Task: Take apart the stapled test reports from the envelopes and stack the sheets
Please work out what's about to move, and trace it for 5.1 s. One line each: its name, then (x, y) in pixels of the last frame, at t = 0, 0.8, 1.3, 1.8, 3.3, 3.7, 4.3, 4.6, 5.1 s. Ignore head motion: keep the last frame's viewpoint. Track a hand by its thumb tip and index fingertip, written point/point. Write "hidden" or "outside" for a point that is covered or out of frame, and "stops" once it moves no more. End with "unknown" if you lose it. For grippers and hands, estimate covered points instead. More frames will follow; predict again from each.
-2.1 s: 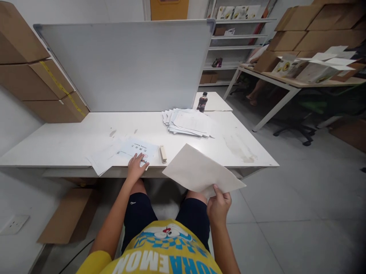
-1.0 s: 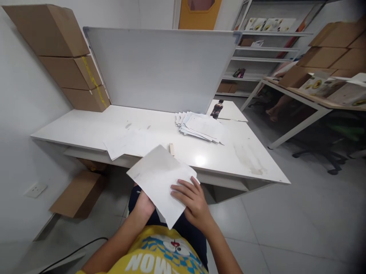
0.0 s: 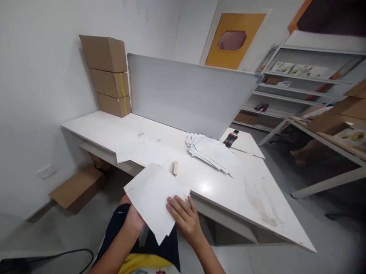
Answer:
white report sheets: (154, 198) (162, 186) (178, 188) (186, 185) (178, 193) (241, 152) (220, 151) stops
right hand: (179, 213)/(166, 205) (181, 203)/(183, 194) (193, 201)/(194, 199) (204, 184)/(202, 179) (183, 206)/(174, 192) (235, 167)/(231, 158) (205, 172)/(213, 168) (199, 189)/(204, 185) (154, 178)/(154, 167)

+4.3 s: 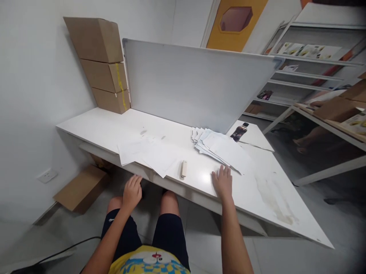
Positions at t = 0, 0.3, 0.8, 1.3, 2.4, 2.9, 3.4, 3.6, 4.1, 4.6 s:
white report sheets: (157, 157) (157, 157) (157, 157) (157, 165) (166, 228) (176, 225) (179, 210) (177, 203) (183, 202) (187, 201)
left hand: (141, 187)/(142, 182) (133, 162)/(134, 158) (134, 162)/(137, 161) (134, 161)/(137, 163) (156, 214)/(160, 217) (161, 213)/(163, 217) (155, 203)/(151, 181) (154, 197)/(151, 183) (162, 195)/(159, 194) (166, 193)/(165, 193)
right hand: (214, 172)/(222, 166) (210, 191)/(213, 185) (161, 182)/(161, 170) (168, 190)/(162, 182) (182, 202)/(182, 188) (183, 202)/(180, 187) (199, 191)/(196, 187) (202, 188)/(201, 186) (208, 190)/(207, 188) (214, 193)/(214, 199)

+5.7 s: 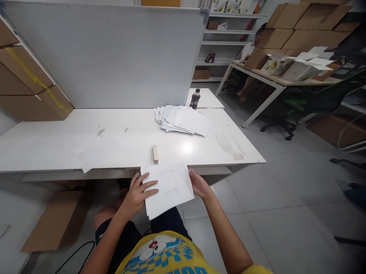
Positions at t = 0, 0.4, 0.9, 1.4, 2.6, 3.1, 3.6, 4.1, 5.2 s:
white report sheets: (168, 188) (166, 177) (175, 155) (190, 154) (193, 158) (171, 181) (179, 173) (179, 172) (147, 203)
left hand: (147, 193)/(158, 191) (141, 178)/(143, 172) (154, 161)/(153, 161) (170, 161)/(172, 162) (170, 165)/(172, 167) (155, 186)/(157, 184) (161, 178)/(163, 179) (161, 177)/(162, 177) (134, 210)/(137, 214)
right hand: (190, 169)/(179, 170) (182, 175)/(180, 169) (194, 158)/(192, 154) (202, 156)/(202, 152) (205, 158)/(204, 156) (190, 180)/(186, 177) (171, 170)/(166, 164) (160, 163)/(155, 164) (183, 128)/(186, 120)

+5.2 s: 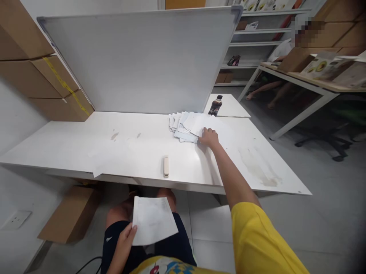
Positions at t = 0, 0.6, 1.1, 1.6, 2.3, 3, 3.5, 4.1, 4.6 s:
white report sheets: (153, 219) (125, 202) (103, 154) (98, 170) hidden hidden hidden hidden hidden
loose bunch of printed papers: (209, 128) (208, 126) (260, 148) (138, 162) (108, 178) (106, 165) (103, 168) stops
report sheets with pale blue cover: hidden hidden hidden hidden hidden hidden (134, 158) (164, 164) (170, 178)
left hand: (139, 226)/(141, 229) (104, 206)/(106, 201) (96, 166)/(96, 170) (101, 177)/(93, 172) (79, 187)/(93, 176) (97, 166)/(91, 163) (113, 167)/(107, 157) (125, 180)/(127, 175) (113, 175)/(118, 176)
right hand: (200, 138)/(204, 128) (214, 131)/(210, 125) (243, 161)/(249, 159) (155, 165)/(157, 157) (137, 167)/(138, 168) (127, 177)/(128, 164) (133, 169)/(134, 170) (175, 177)/(179, 179) (183, 195)/(184, 188)

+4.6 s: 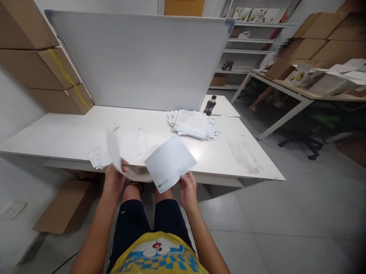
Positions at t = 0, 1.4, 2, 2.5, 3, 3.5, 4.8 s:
report sheets with pale blue cover: (170, 163) (200, 156) (207, 158) (205, 164) (179, 182) (186, 179) (194, 172)
left hand: (120, 158)/(124, 161) (182, 152)/(189, 146) (178, 154)/(177, 157) (178, 159)/(180, 161) (159, 182)/(160, 183) (166, 182)/(167, 186) (174, 177)/(173, 180)
right hand: (182, 175)/(183, 171) (215, 157)/(214, 156) (225, 163)/(225, 163) (221, 172)/(220, 171) (201, 184)/(199, 177) (206, 178)/(207, 167) (170, 168)/(165, 164)

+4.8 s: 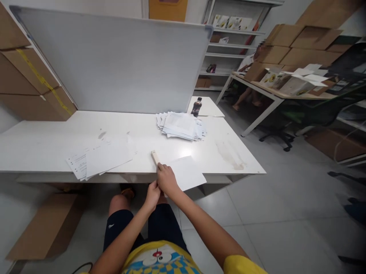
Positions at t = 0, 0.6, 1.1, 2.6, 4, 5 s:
report sheets with pale blue cover: (184, 174) (151, 192) (135, 196) (157, 192) (186, 126) (186, 126)
white paper sheet: hidden hidden hidden hidden (126, 157) (131, 165)
left hand: (165, 181)/(164, 184) (139, 192)/(138, 196) (123, 196)/(125, 197) (144, 192)/(149, 189) (112, 173)/(113, 163) (108, 181)/(115, 167)
right hand: (160, 172)/(156, 168) (155, 175)/(150, 165) (164, 175)/(156, 166) (181, 202)/(170, 191) (184, 163)/(185, 158) (184, 164)/(185, 158)

